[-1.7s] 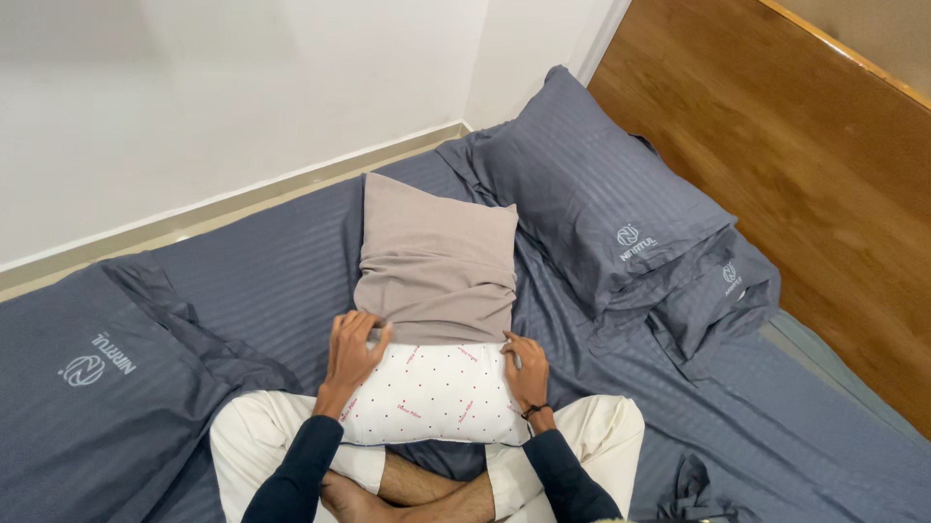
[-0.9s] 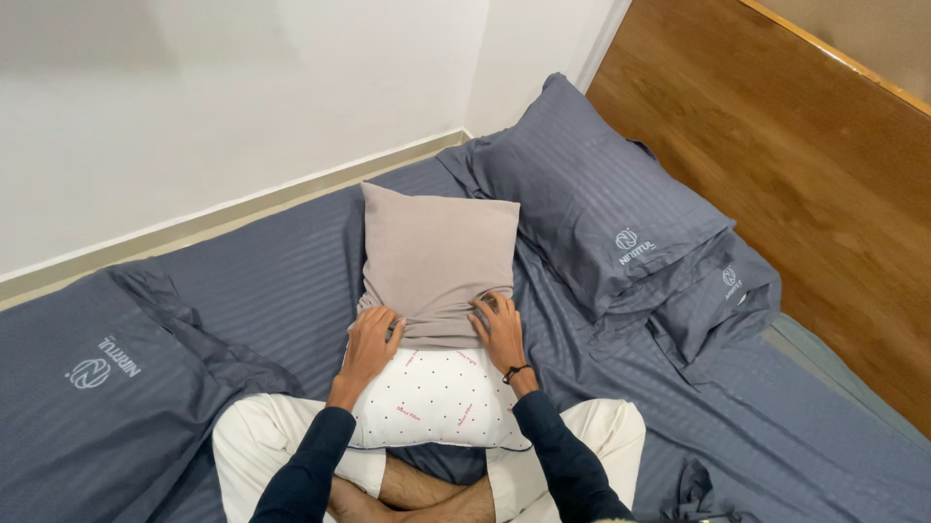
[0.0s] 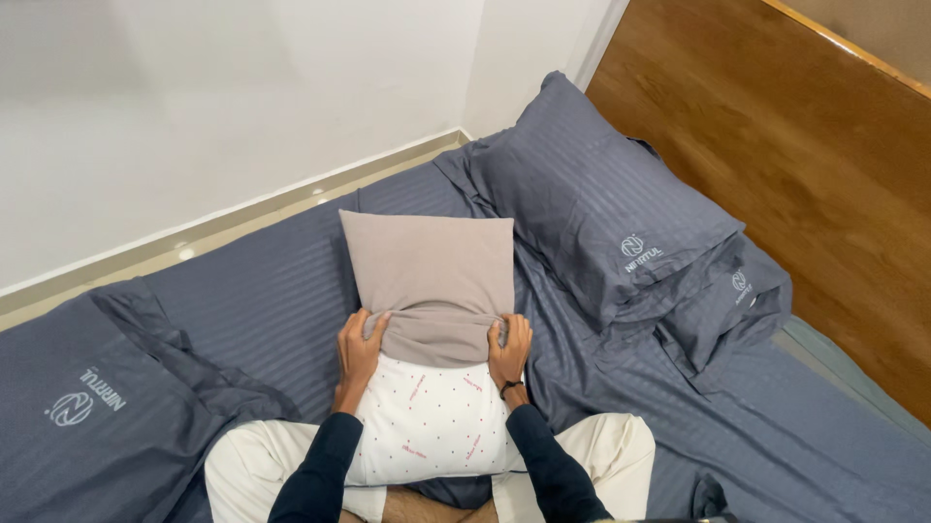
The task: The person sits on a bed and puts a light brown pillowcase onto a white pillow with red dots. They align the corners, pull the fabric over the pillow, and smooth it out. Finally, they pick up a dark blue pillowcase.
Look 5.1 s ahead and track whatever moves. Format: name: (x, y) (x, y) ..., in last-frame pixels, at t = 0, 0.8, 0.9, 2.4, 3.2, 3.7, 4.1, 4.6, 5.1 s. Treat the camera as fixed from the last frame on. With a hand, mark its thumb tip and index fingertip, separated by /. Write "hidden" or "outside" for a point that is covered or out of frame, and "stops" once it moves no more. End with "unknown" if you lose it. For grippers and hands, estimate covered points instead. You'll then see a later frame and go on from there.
light brown pillowcase: (432, 286) (428, 286) (431, 270) (433, 233) (434, 232) (430, 239) (419, 238) stops
white pillow with red dots: (432, 417) (424, 409) (434, 390) (444, 339) (454, 341) (450, 352) (456, 350) (456, 352) (454, 360)
left hand: (383, 316)/(370, 322) (369, 348)/(355, 319) (376, 335)/(354, 302) (391, 289)/(388, 284) (373, 305)/(366, 279) (364, 316)/(360, 297) (371, 328)/(358, 302) (375, 340)/(369, 315) (384, 327)/(389, 304)
right hand: (495, 323)/(500, 321) (489, 354)/(492, 317) (495, 333)/(497, 299) (397, 384)/(392, 330) (403, 384)/(383, 331) (355, 372)/(372, 318) (363, 377)/(378, 325) (363, 381)/(380, 325) (396, 393)/(398, 346)

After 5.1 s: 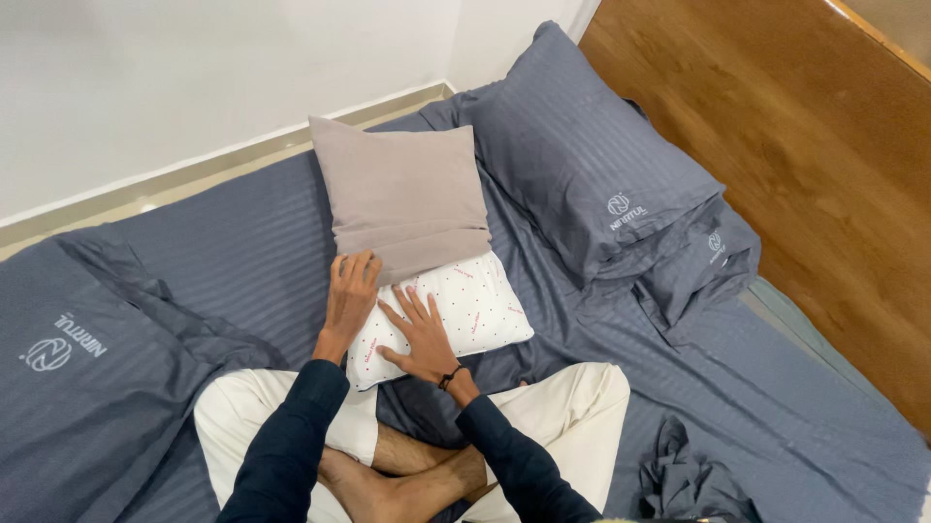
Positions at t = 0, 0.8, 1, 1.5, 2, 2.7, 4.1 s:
white pillow with red dots: (439, 315) (417, 318) (406, 324) (404, 336) (387, 321) (371, 312) (383, 324)
left hand: (370, 282)/(376, 259) (430, 246)/(440, 233) (463, 246)/(468, 236) (480, 284)/(477, 278) (470, 379)/(479, 343) (426, 335)/(429, 322) (440, 358)/(463, 319)
right hand: (382, 346)/(385, 300) (486, 274)/(477, 268) (468, 282)/(460, 270) (473, 288)/(468, 287) (471, 266)/(479, 253) (471, 266)/(484, 252) (484, 293)/(486, 263)

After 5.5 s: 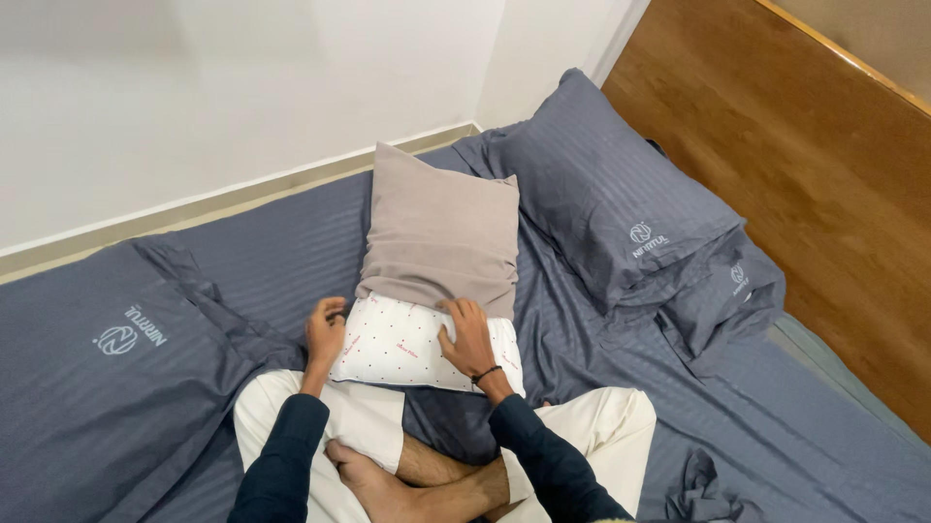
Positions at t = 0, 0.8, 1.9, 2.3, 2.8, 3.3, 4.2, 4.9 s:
white pillow with red dots: (422, 344) (442, 342) (449, 330) (454, 342) (458, 357) (457, 358) (443, 349) (444, 329)
left hand: (339, 311)/(340, 297) (390, 299)/(383, 284) (384, 286)/(373, 286) (375, 309)/(355, 285) (371, 333)/(369, 321) (371, 340)/(372, 328) (453, 377)/(448, 326) (458, 351)/(438, 307)
right hand: (444, 328)/(440, 304) (385, 282)/(383, 274) (368, 332)/(373, 296) (395, 367)/(379, 315) (397, 380)/(381, 339) (401, 415)/(376, 358) (513, 304)/(518, 277) (518, 293)/(515, 260)

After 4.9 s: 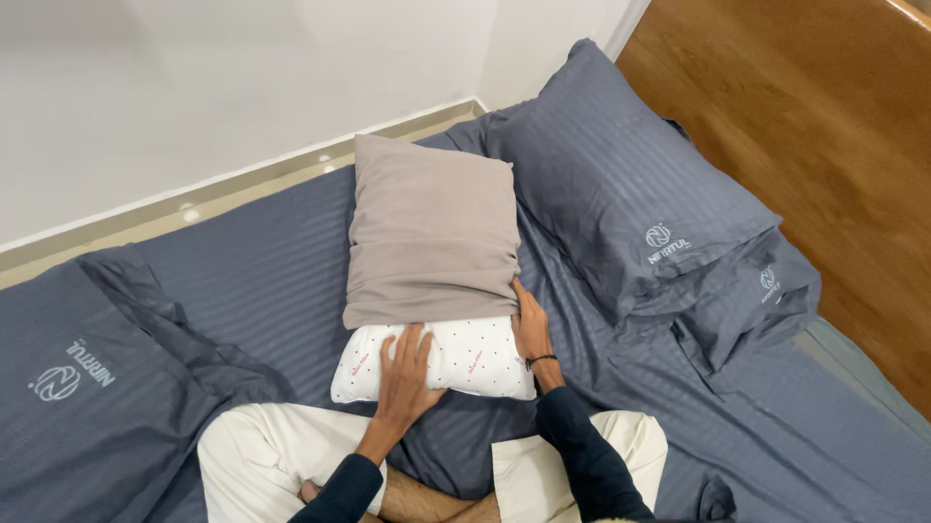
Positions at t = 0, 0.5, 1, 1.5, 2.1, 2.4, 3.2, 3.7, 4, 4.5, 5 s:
light brown pillowcase: (433, 235) (428, 237) (434, 246) (432, 255) (438, 261) (435, 264) (442, 252) (438, 261) (437, 266) (443, 251) (443, 247)
white pillow with red dots: (435, 357) (430, 355) (427, 373) (426, 385) (437, 386) (433, 392) (456, 386) (468, 379) (466, 388) (457, 376) (459, 368)
left hand: (451, 381)/(428, 334) (469, 371)/(479, 347) (472, 402)/(483, 365) (454, 371)/(456, 359) (391, 356)/(389, 337) (391, 368)/(384, 354) (382, 351)/(379, 333) (378, 368)/(363, 359) (376, 376)/(352, 352) (350, 364)/(365, 353) (386, 343)/(395, 329)
right hand: (519, 310)/(515, 274) (519, 308)/(517, 272) (522, 348)/(523, 308) (510, 366)/(506, 337) (505, 350)/(505, 329) (507, 359)/(502, 335) (418, 402)/(377, 371) (415, 397)/(394, 365) (414, 421)/(388, 383) (421, 406)/(393, 368) (428, 384)/(390, 358)

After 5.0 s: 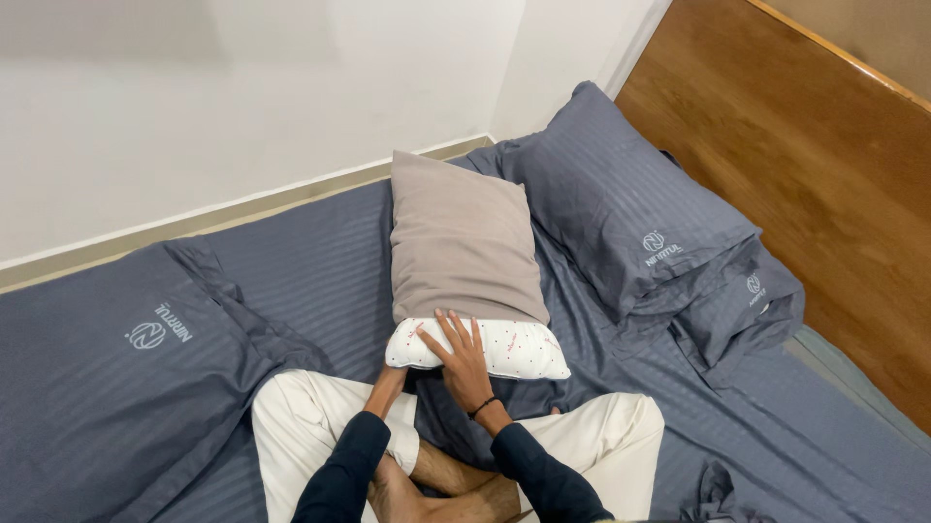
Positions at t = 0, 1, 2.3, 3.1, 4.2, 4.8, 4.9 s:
white pillow with red dots: (477, 347) (487, 355) (478, 363) (495, 330) (469, 342) (434, 321) (410, 331)
left hand: (410, 328)/(417, 317) (405, 359)/(397, 340) (475, 379)/(485, 316) (483, 329)/(497, 289) (480, 344)/(479, 308) (396, 303)/(392, 282) (377, 319)/(374, 295)
right hand: (450, 354)/(420, 326) (441, 372)/(423, 343) (536, 332)/(539, 305) (547, 321)/(545, 299) (544, 347)/(548, 325) (518, 358)/(528, 339) (523, 352)/(532, 329)

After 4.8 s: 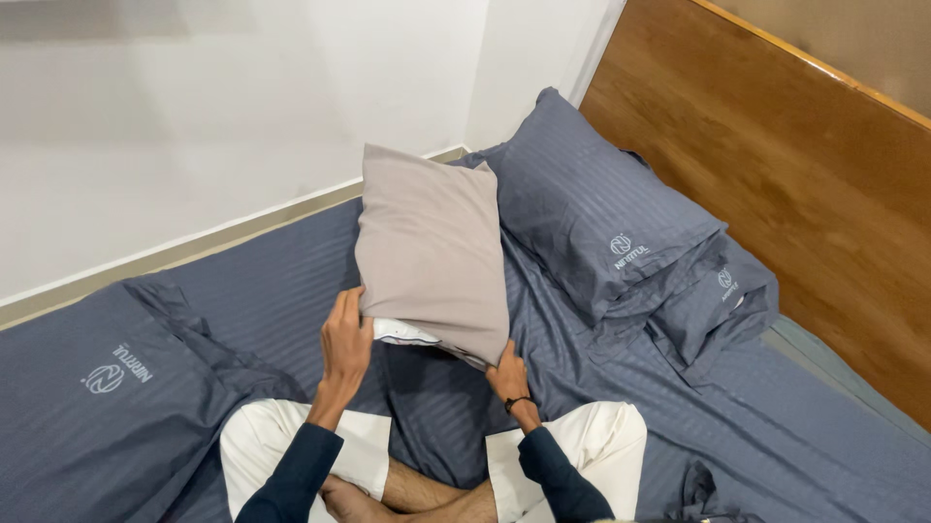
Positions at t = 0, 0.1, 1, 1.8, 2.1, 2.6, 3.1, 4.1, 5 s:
light brown pillowcase: (433, 250) (423, 254) (422, 240) (426, 257) (426, 254) (420, 253) (420, 255) (447, 398) (445, 406)
white pillow with red dots: (406, 333) (382, 345) (410, 345) (430, 365) (428, 363) (420, 364) (413, 365) hidden hidden
left hand: (364, 319)/(358, 298) (346, 336)/(341, 313) (349, 356)/(345, 331) (343, 366)/(338, 360) (350, 353)/(342, 348) (333, 349)/(332, 349) (357, 342)/(352, 338) (460, 338)/(449, 310) (410, 334)/(381, 309)
right hand: (496, 362)/(504, 342) (500, 355)/(507, 332) (508, 320)/(509, 304) (507, 348)/(516, 324) (506, 347)/(517, 325) (519, 342)/(515, 330) (501, 318)/(513, 312) (459, 328)/(476, 297) (476, 336)/(508, 310)

